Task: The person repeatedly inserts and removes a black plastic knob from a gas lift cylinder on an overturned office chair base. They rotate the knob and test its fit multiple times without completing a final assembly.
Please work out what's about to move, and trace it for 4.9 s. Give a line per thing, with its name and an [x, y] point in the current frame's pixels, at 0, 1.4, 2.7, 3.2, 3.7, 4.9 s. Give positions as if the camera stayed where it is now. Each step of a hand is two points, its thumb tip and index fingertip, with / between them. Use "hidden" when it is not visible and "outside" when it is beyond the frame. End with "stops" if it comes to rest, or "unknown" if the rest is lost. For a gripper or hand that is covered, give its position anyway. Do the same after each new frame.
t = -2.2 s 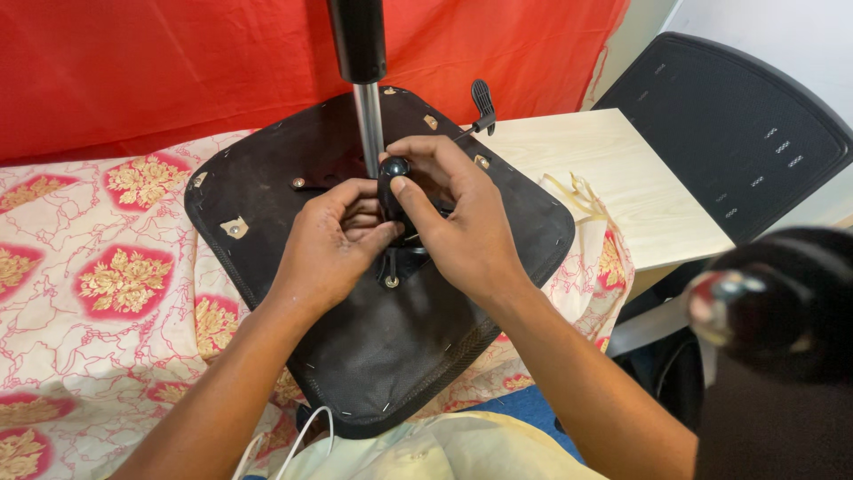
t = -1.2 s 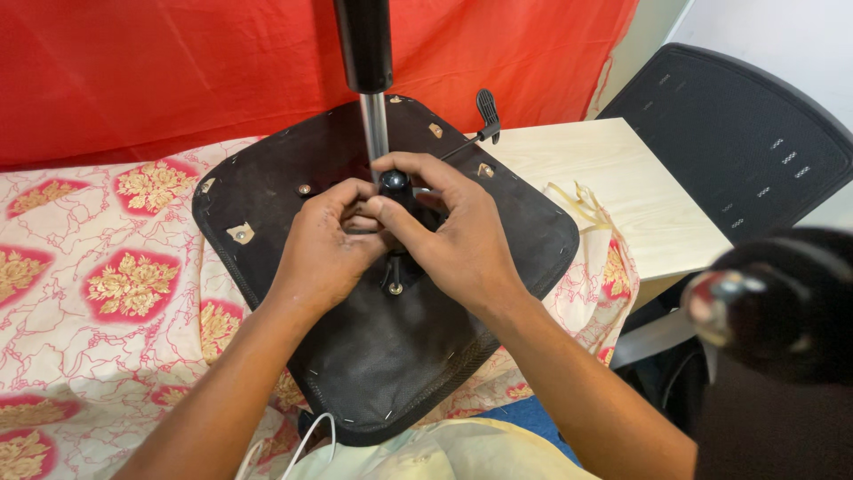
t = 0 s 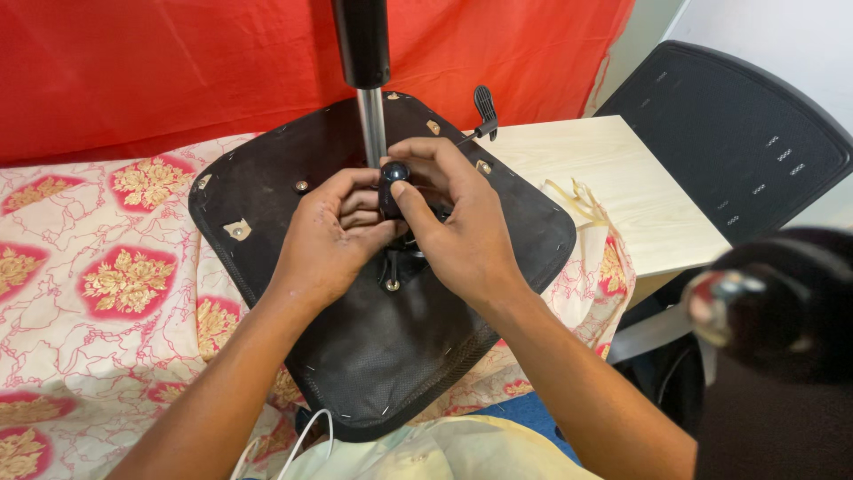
left hand: [397, 226]/[394, 184] [403, 230]/[397, 193] [405, 226]/[393, 189] [397, 232]/[399, 203] [395, 237]/[399, 207] [406, 238]/[397, 212]
right hand: [395, 188]/[392, 153] [376, 216]/[378, 174] [377, 207]/[377, 164] [394, 193]/[386, 146] [389, 195]/[382, 162] [394, 193]/[386, 168]

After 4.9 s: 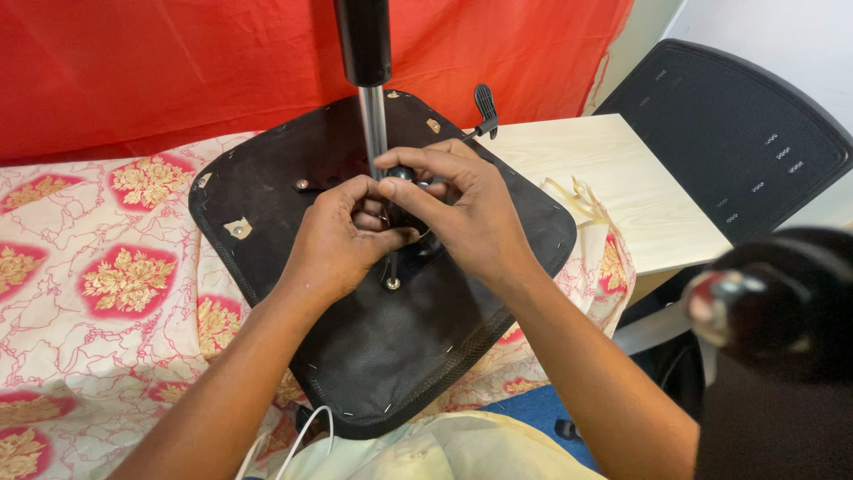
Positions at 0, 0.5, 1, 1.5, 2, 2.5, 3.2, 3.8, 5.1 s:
left hand: [408, 235]/[398, 209] [404, 242]/[392, 221] [396, 285]/[392, 272] [402, 283]/[384, 275] [395, 283]/[385, 274] [401, 281]/[384, 274] [398, 283]/[392, 261] [398, 281]/[391, 269] [398, 281]/[389, 272]
right hand: [396, 190]/[387, 165] [392, 188]/[381, 145] [385, 200]/[376, 171] [392, 191]/[380, 157] [409, 186]/[392, 155] [387, 188]/[383, 163] [402, 176]/[390, 153] [370, 201]/[371, 162] [380, 196]/[383, 169]

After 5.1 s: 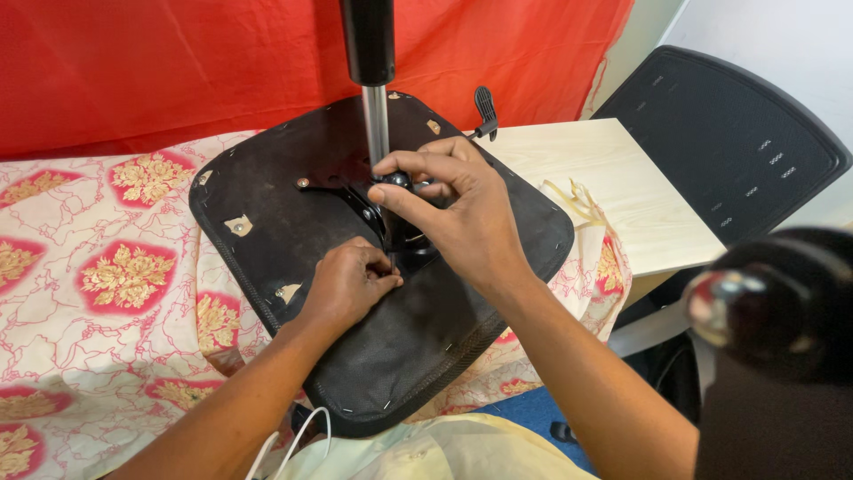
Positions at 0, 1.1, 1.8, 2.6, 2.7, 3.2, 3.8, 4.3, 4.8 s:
black-handled screwdriver: [395, 217] [413, 207] [406, 218] [410, 210] [409, 209] [420, 209] [420, 203] [420, 214] [431, 216]
silver screw with washer: hidden [394, 280] [394, 280] [391, 284] [390, 285] hidden hidden hidden [322, 271]
left hand: [398, 282]/[389, 273] [401, 255]/[407, 243] [412, 262]/[416, 252] [388, 287]/[383, 276] [389, 291]/[384, 278] [404, 282]/[387, 271] [378, 277]/[363, 268] [341, 284]/[328, 235] [339, 286]/[330, 251]
right hand: [382, 197]/[385, 170] [412, 173]/[400, 155] [394, 219]/[388, 167] [410, 221]/[393, 185] [411, 224]/[392, 185] [394, 211]/[392, 173] [404, 191]/[404, 145] [410, 191]/[411, 146] [421, 195]/[424, 156]

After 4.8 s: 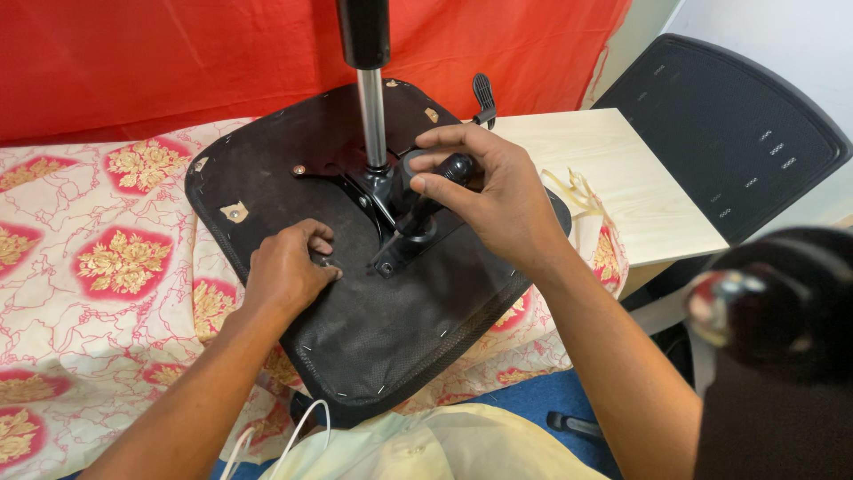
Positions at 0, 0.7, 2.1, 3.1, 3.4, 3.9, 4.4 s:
black-handled screwdriver: [426, 204] [458, 180] [477, 189] [541, 156] [536, 154] [534, 143] [529, 148]
silver screw with washer: [320, 260] hidden [348, 264] stops
left hand: [336, 275]/[328, 240] [386, 248]/[381, 217] [452, 233]/[457, 224] [529, 187]/[527, 173] [528, 182]/[521, 170] [521, 166]/[529, 139] [515, 173]/[518, 145]
right hand: [416, 182]/[420, 143] [463, 143]/[478, 106] [474, 165]/[485, 143] [555, 144]/[550, 119] [548, 140]/[541, 116] [546, 126]/[533, 105] [535, 135]/[531, 111]

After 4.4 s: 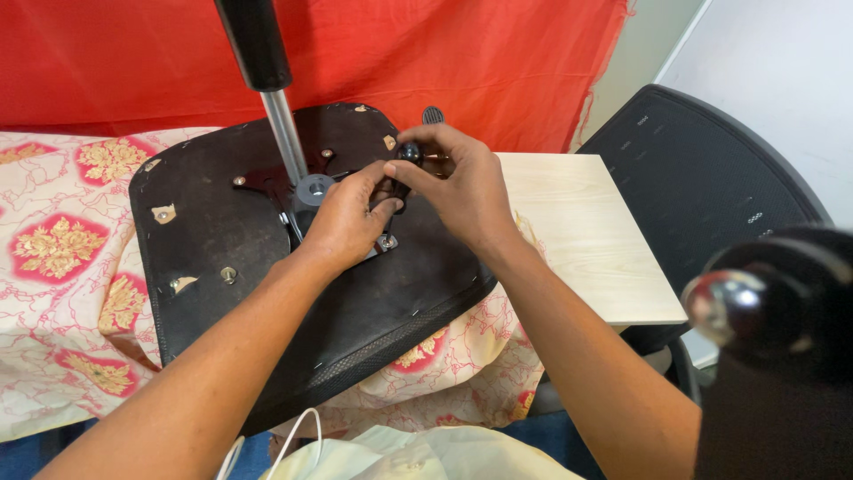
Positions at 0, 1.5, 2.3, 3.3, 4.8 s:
black-handled screwdriver: [403, 180] [391, 179] [376, 181] [374, 187] [372, 187]
left hand: [395, 204]/[401, 177] [394, 205]/[381, 161] [388, 164]/[362, 121] [372, 170]/[381, 143] [377, 171]/[364, 154]
right hand: [394, 168]/[398, 143] [384, 160]/[381, 133] [371, 185]/[379, 150] [369, 191]/[367, 164] [358, 204]/[366, 176]

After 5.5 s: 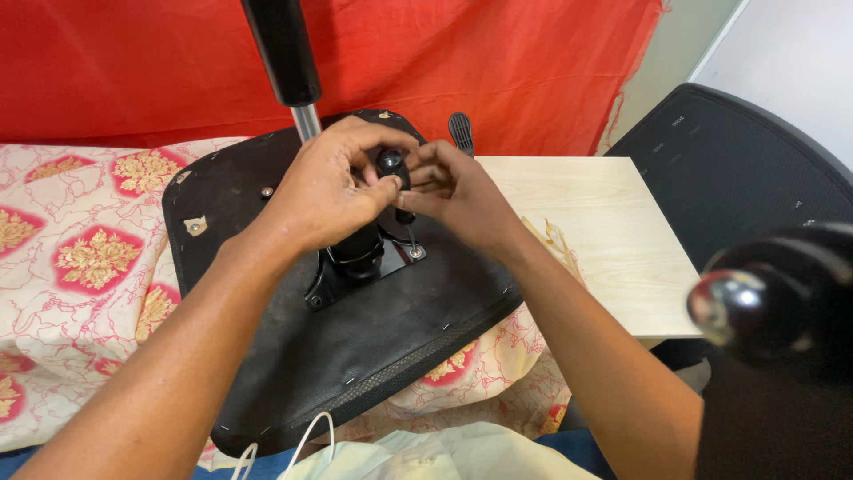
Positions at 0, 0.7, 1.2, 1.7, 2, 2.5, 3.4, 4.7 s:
left hand: [399, 189]/[410, 155] [408, 185]/[378, 174] [403, 181]/[375, 165] [423, 188]/[399, 169] [414, 177]/[414, 151] [414, 177]/[406, 153] [417, 186]/[414, 163] [415, 181]/[412, 148]
right hand: [398, 198]/[403, 169] [385, 210]/[389, 187] [382, 217]/[377, 190] [391, 211]/[393, 187] [401, 203]/[408, 172] [399, 213]/[407, 172] [389, 214]/[396, 185] [397, 206]/[402, 170]

